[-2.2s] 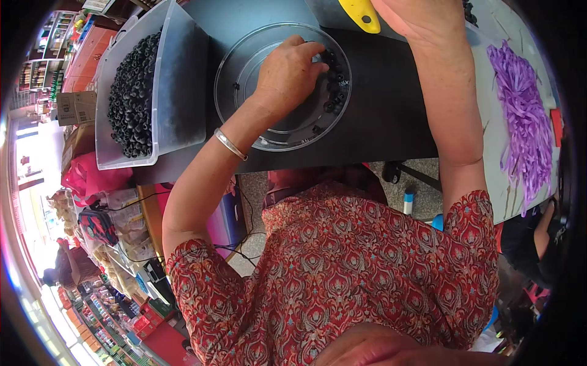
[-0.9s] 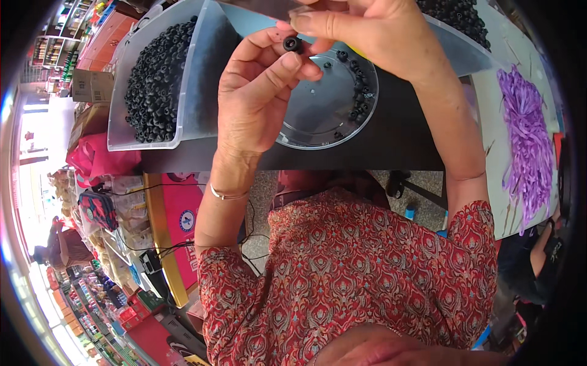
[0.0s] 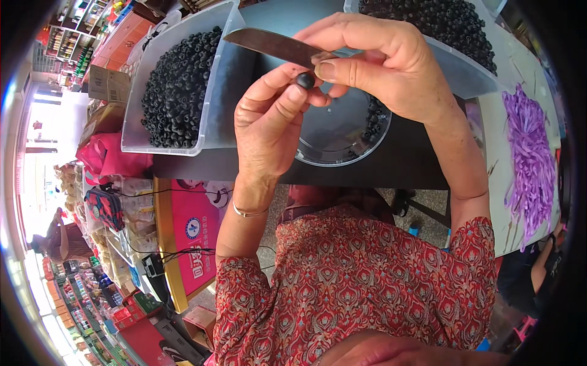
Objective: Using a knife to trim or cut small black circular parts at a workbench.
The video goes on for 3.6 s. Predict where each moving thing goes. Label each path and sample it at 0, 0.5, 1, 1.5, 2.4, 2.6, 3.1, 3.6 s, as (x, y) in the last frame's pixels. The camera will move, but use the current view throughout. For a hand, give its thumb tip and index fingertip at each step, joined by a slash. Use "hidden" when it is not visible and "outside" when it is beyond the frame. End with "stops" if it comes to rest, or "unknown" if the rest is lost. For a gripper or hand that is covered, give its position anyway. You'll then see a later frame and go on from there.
yellow-handled knife: (312, 57) (303, 68) (296, 71) (302, 61) (375, 41) (398, 49) (411, 55) (408, 53)
small black round part: (305, 81) (296, 82) (294, 85) (288, 89) hidden hidden hidden hidden
small black round part: (356, 77) (356, 77) (356, 77) (356, 77) (356, 77) (356, 77) (357, 75) (350, 61)
left hand: (296, 91)/(299, 64) (297, 94)/(292, 66) (292, 92)/(292, 67) (284, 101)/(289, 73) (246, 81)/(236, 59) (333, 91)/(338, 80) (360, 82)/(350, 75) (346, 67)/(343, 62)
right hand: (323, 65)/(301, 51) (315, 75)/(294, 63) (308, 77)/(288, 65) (307, 71)/(289, 57) outside outside outside outside

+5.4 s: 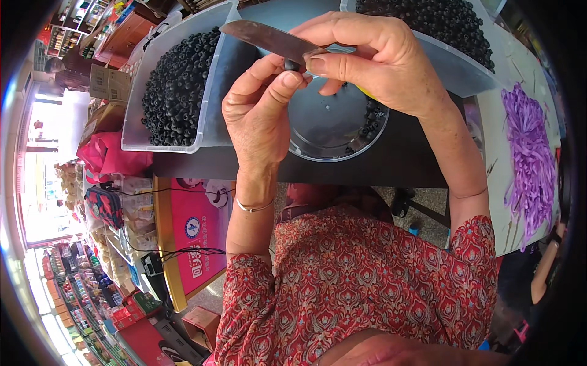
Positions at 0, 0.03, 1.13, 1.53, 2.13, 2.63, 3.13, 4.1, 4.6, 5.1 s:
yellow-handled knife: (305, 51) (304, 52) (291, 74) (291, 76) (301, 55) (307, 49) (345, 33) (416, 71) (390, 64) (297, 52)
small black round part: (292, 65) (291, 66) (284, 85) (287, 84) (288, 81) (279, 83) hidden hidden hidden hidden
small black round part: hidden hidden hidden hidden hidden hidden hidden (372, 103) (311, 69) (280, 79)
left hand: (291, 78)/(280, 52) (292, 79)/(280, 53) (291, 93)/(283, 79) (292, 91)/(281, 79) (294, 94)/(283, 72) (286, 96)/(275, 73) (156, 81)/(144, 74) (370, 107)/(370, 96) (307, 74)/(315, 65) (271, 86)/(279, 65)
right hand: (313, 62)/(293, 43) (313, 62)/(293, 43) (300, 80)/(283, 69) (301, 79)/(285, 66) (301, 61)/(292, 58) (309, 52)/(292, 39) (332, 20)/(320, 13) outside outside (316, 67)/(299, 52)

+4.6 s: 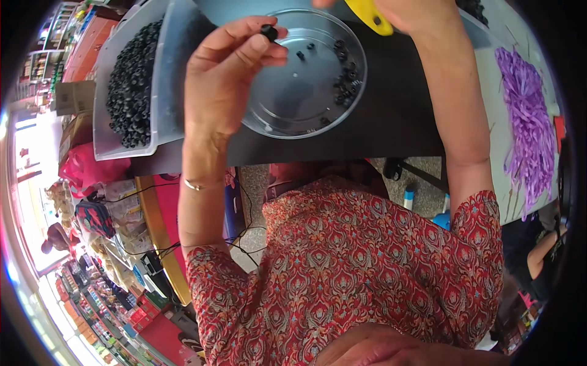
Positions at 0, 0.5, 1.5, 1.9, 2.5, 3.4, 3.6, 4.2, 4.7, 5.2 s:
yellow-handled knife: (365, 11) (234, 14) (233, 23) (233, 41) (239, 43) (225, 76) (229, 63) (230, 64) (237, 56) (273, 51)
small black round part: (269, 33) (226, 51) (227, 71) (231, 75) (246, 70) (244, 80) (244, 82) (243, 87) (234, 79) (253, 68)
left hand: (265, 38)/(274, 27) (216, 61)/(223, 34) (253, 81)/(234, 49) (242, 88)/(233, 58) (244, 82)/(247, 57) (239, 89)/(243, 81) (242, 89)/(247, 78) (245, 98)/(247, 76) (237, 91)/(236, 66) (260, 79)/(252, 56)
right hand: outside (259, 27)/(237, 13) (250, 31)/(230, 20) (255, 48)/(228, 32) (253, 51)/(231, 43) (238, 76)/(220, 66) (240, 68)/(224, 62) (241, 72)/(227, 67) (249, 62)/(228, 54) (275, 51)/(250, 44)

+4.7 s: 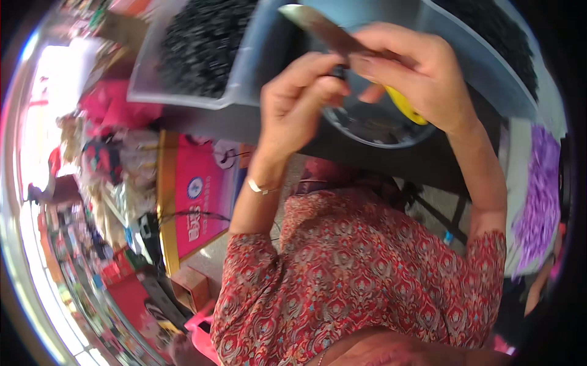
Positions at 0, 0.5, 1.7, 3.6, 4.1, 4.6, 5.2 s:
yellow-handled knife: (356, 53) (387, 64) (439, 33) hidden (441, 54) (418, 26) (392, 30)
small black round part: (338, 72) (364, 71) hidden hidden hidden hidden hidden
small black round part: hidden hidden hidden (411, 96) (382, 63) (361, 47) (377, 55)
left hand: (338, 85)/(345, 61) (368, 84)/(368, 60) (216, 23)/(206, 16) (407, 104)/(412, 92) (382, 77)/(389, 50) (360, 57)/(369, 34) (362, 62)/(377, 40)
right hand: (367, 64)/(346, 46) (388, 65)/(367, 47) (440, 36)/(419, 6) unknown

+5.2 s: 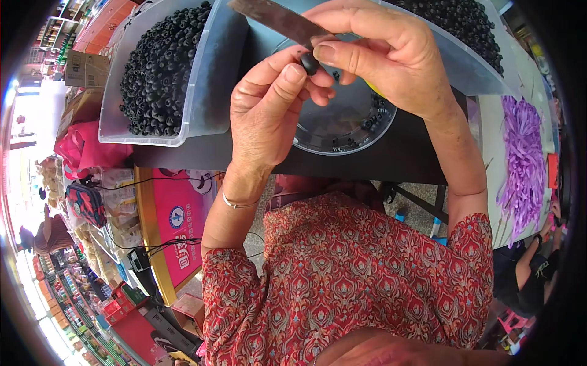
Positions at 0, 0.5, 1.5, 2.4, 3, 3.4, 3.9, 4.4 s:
yellow-handled knife: (314, 37) (318, 50) (312, 48) (312, 50) (316, 53) (370, 14) (429, 71) (435, 74)
small black round part: (309, 63) (312, 69) (305, 78) (297, 83) (312, 79) hidden hidden hidden
left hand: (295, 73)/(307, 49) (313, 84)/(311, 59) (307, 93)/(302, 63) (300, 99)/(302, 60) (312, 92)/(315, 66) (163, 76)/(149, 68) (343, 99)/(347, 91) (375, 100)/(380, 89)
right hand: (329, 51)/(310, 36) (330, 57)/(308, 37) (322, 62)/(303, 50) (317, 59)/(302, 50) (322, 58)/(303, 46) (363, 1)/outside outside outside

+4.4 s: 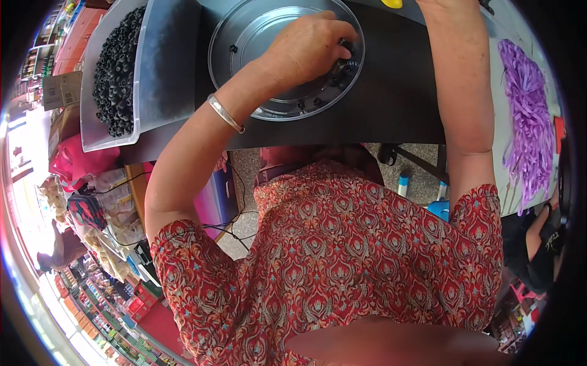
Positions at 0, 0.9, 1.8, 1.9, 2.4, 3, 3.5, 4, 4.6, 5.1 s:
yellow-handled knife: (392, 3) outside (213, 2) (217, 2) (214, 6) (212, 8) outside (194, 23) (283, 26) (262, 37)
small black round part: (347, 46) (234, 34) (215, 27) (217, 28) (213, 23) (213, 13) (214, 6) (227, 34) (219, 44) (222, 46)
left hand: (345, 54)/(349, 41) (239, 50)/(239, 16) (210, 44)/(217, 10) (213, 43)/(220, 10) (198, 34)/(221, 9) (198, 24)/(206, 4) (199, 22)/outside (208, 56)/(214, 25) (210, 57)/(207, 14) (220, 64)/(213, 30)

